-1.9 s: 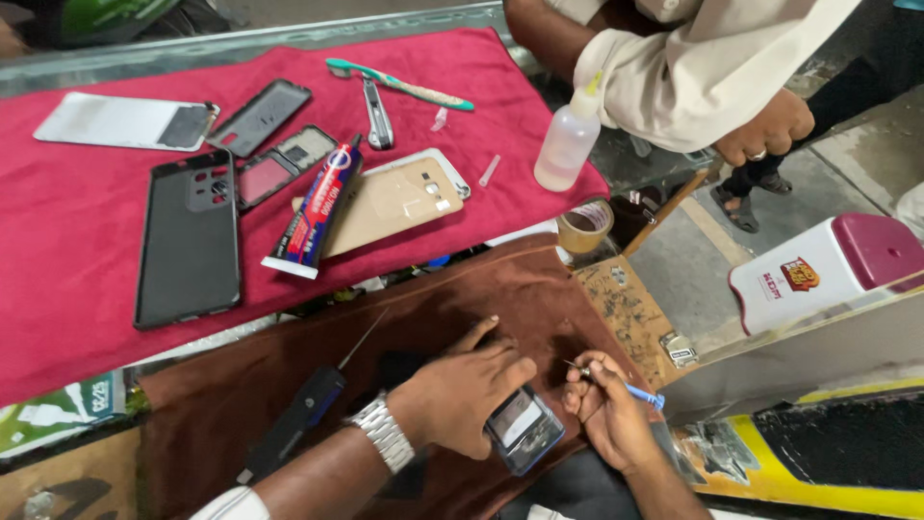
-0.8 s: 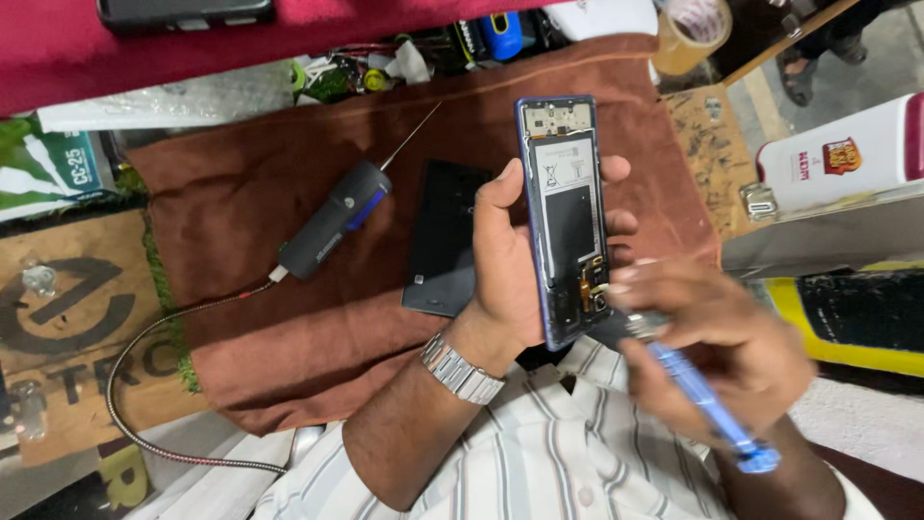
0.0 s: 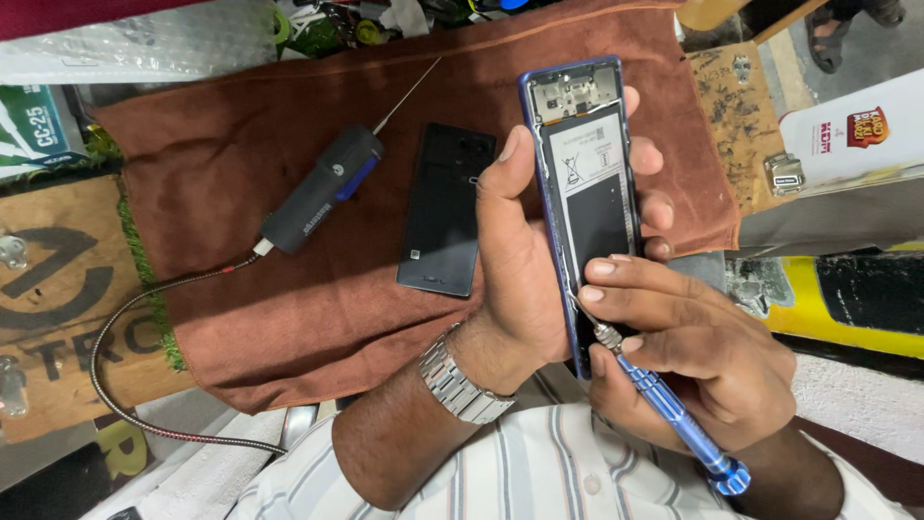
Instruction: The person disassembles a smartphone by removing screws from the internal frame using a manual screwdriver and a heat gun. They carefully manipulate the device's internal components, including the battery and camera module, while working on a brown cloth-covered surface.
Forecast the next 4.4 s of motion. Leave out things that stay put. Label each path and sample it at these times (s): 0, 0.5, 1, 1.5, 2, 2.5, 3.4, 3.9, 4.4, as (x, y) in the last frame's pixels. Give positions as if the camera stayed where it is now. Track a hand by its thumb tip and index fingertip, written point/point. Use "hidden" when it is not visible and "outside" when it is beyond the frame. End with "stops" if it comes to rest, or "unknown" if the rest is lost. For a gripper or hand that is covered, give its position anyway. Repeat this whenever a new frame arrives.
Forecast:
opened blue smartphone: (586, 217) (568, 214) (566, 208) (568, 208) (571, 210) (568, 210) (565, 204) (573, 206) (565, 209)
small blue screwdriver: (663, 396) (637, 381) (642, 377) (633, 382) (638, 387) (620, 380) (613, 372) (628, 380) (622, 375)
left hand: (505, 138)/(620, 128) (494, 137)/(598, 121) (491, 136)/(593, 124) (489, 143)/(588, 128) (496, 148)/(587, 130) (499, 147)/(587, 125) (493, 156)/(580, 130) stops
right hand: (588, 346)/(640, 340) (565, 324)/(614, 327) (561, 320)/(610, 320) (563, 324)/(612, 328) (567, 324)/(614, 327) (563, 341)/(609, 322) (557, 329)/(611, 332) (566, 335)/(622, 339) (566, 335)/(618, 334)

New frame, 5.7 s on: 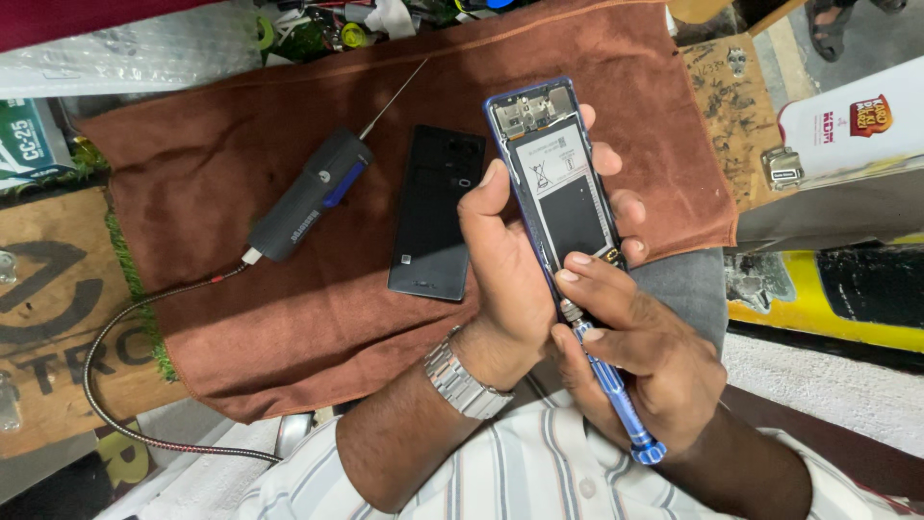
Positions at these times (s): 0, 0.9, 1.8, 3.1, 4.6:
opened blue smartphone: (562, 208) (589, 194) (577, 219) (632, 296) (471, 265)
small blue screwdriver: (605, 376) (635, 324) (778, 257) (577, 144) (577, 144)
grey corded electric tool with long metal tip: (312, 194) (312, 194) (312, 194) (497, 233) (607, 414)
left hand: (492, 161)/(579, 134) (586, 206)/(585, 115) (544, 142)/(623, 133) (558, 176)/(689, 199) (413, 195)/(508, 199)
right hand: (551, 331)/(601, 329) (592, 280)/(604, 276) (707, 183)/(693, 213) (657, 221)/(585, 199) (631, 430)/(609, 354)

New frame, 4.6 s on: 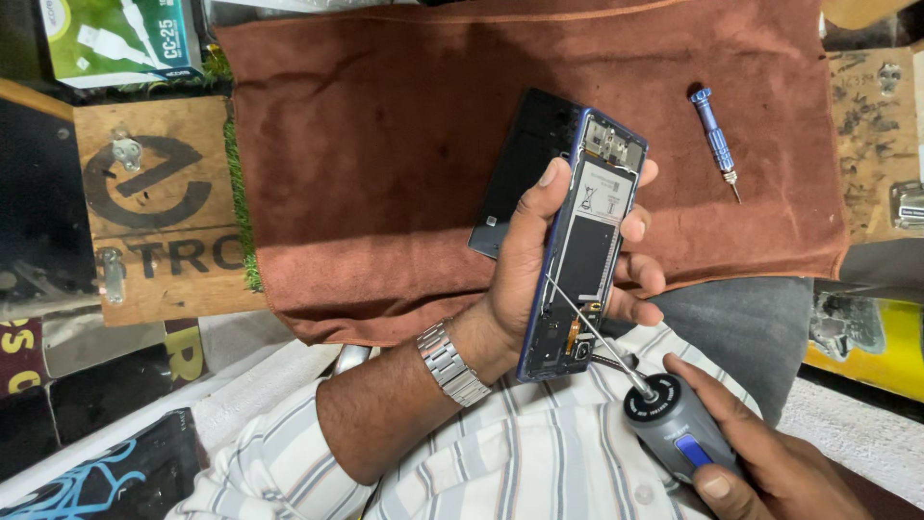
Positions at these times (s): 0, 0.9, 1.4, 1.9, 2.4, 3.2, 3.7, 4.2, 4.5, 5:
grey corded electric tool with long metal tip: (679, 430) (666, 427) (665, 423) (666, 419) (663, 415) (658, 411) stops
left hand: (544, 162)/(640, 185) (504, 180)/(590, 152) (511, 177)/(603, 151) (516, 184)/(605, 156) (513, 184)/(597, 147) (517, 188)/(608, 154) (520, 190)/(605, 153) (522, 197)/(604, 152) (523, 197)/(603, 153) (528, 205)/(605, 160)
right hand: (703, 453)/(688, 372) (691, 444)/(678, 370) (690, 445)/(680, 366) (691, 438)/(680, 364) (685, 436)/(676, 359) (685, 428)/(676, 359) (683, 427)/(673, 357) (687, 430)/(671, 353) (683, 429)/(671, 359) (678, 430)/(668, 356)

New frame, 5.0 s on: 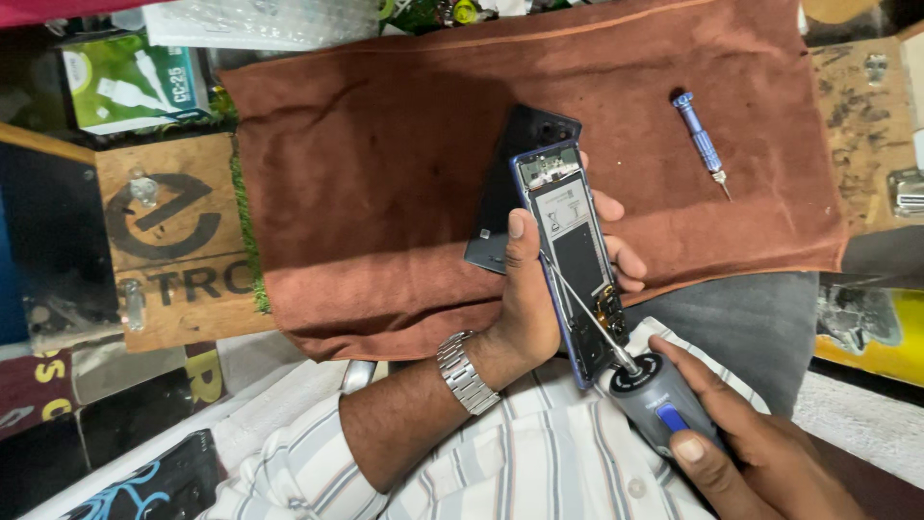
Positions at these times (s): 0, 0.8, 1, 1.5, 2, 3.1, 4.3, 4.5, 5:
opened blue smartphone: (572, 261) (585, 275) (589, 278) (585, 277) (583, 276) (592, 281) (615, 219) (625, 214) (625, 214)
grey corded electric tool with long metal tip: (661, 406) (663, 404) (664, 405) (662, 407) (663, 404) (668, 400) (705, 404) (718, 411) (719, 427)
left hand: (508, 217)/(586, 167) (519, 224)/(608, 179) (523, 220)/(617, 187) (525, 201)/(626, 194) (530, 197)/(634, 198) (537, 202)/(649, 212) (588, 152)/(604, 146) (636, 187)/(633, 168) (708, 240)/(714, 270)
right hand: (683, 431)/(671, 356) (683, 426)/(672, 355) (683, 429)/(669, 353) (678, 426)/(671, 362) (682, 422)/(671, 359) (688, 411)/(674, 356) (672, 458)/(695, 343) (676, 458)/(709, 342) (692, 479)/(708, 360)

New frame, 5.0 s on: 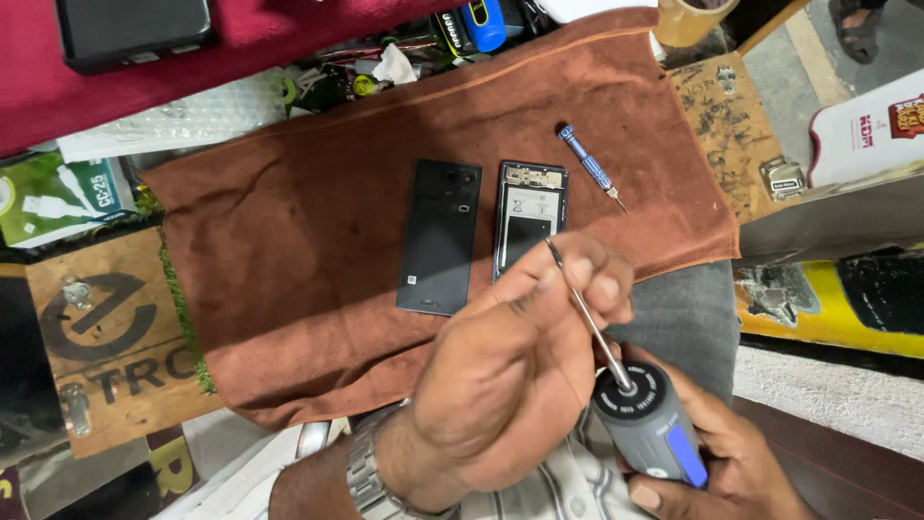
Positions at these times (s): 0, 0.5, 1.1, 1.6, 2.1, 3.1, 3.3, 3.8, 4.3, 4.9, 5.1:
opened blue smartphone: (527, 234) (527, 234) (527, 234) (527, 234) (527, 234) (563, 237) (557, 230) (483, 219) (500, 309) (497, 320) (511, 320)
grey corded electric tool with long metal tip: (653, 426) (663, 432) (649, 418) (649, 413) (640, 404) (638, 148) (613, 167) (603, 177) (595, 214) stops
left hand: (543, 275)/(558, 299) (60, 123)/(134, 163) (360, 202)/(381, 201) (405, 193)/(394, 223) (442, 214)/(401, 187) (563, 326)/(530, 225) (538, 319)/(485, 221) (350, 156)/(457, 117) (383, 168)/(556, 183) (401, 169)/(569, 190) (414, 174)/(579, 200)
right hand: (635, 483)/(636, 362) (633, 487)/(641, 367) (631, 474)/(637, 358) (635, 467)/(637, 355) (632, 457)/(623, 351) (614, 179)/(639, 164) (593, 196)/(623, 183) (596, 216)/(602, 171) (595, 271)/(588, 277) (606, 264)/(591, 256) (603, 264)/(595, 262)

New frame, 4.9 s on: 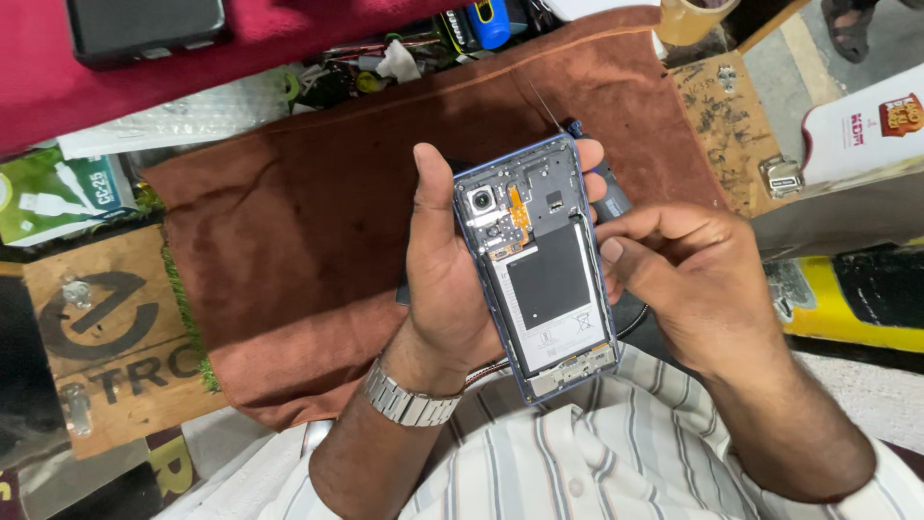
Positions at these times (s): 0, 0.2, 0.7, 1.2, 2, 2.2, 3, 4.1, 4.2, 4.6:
opened blue smartphone: (537, 270) (541, 269) (549, 274) (566, 280) (560, 275) (558, 275) (554, 271) (545, 267) stops
left hand: (414, 153)/(580, 173) (427, 157)/(590, 183) (449, 170)/(603, 200) (472, 181)/(618, 216) (464, 165)/(613, 204) (462, 168)/(614, 204) (450, 160)/(610, 190) (424, 154)/(592, 171) (416, 151)/(584, 168) (427, 163)/(595, 184)
right hand: (611, 252)/(596, 243) (609, 251)/(601, 250) (610, 256)/(607, 263) (618, 258)/(621, 272) (612, 268)/(612, 263) (613, 270)/(611, 263) (607, 289)/(606, 270) (615, 288)/(600, 267) (612, 294)/(598, 271) (607, 303)/(598, 279)

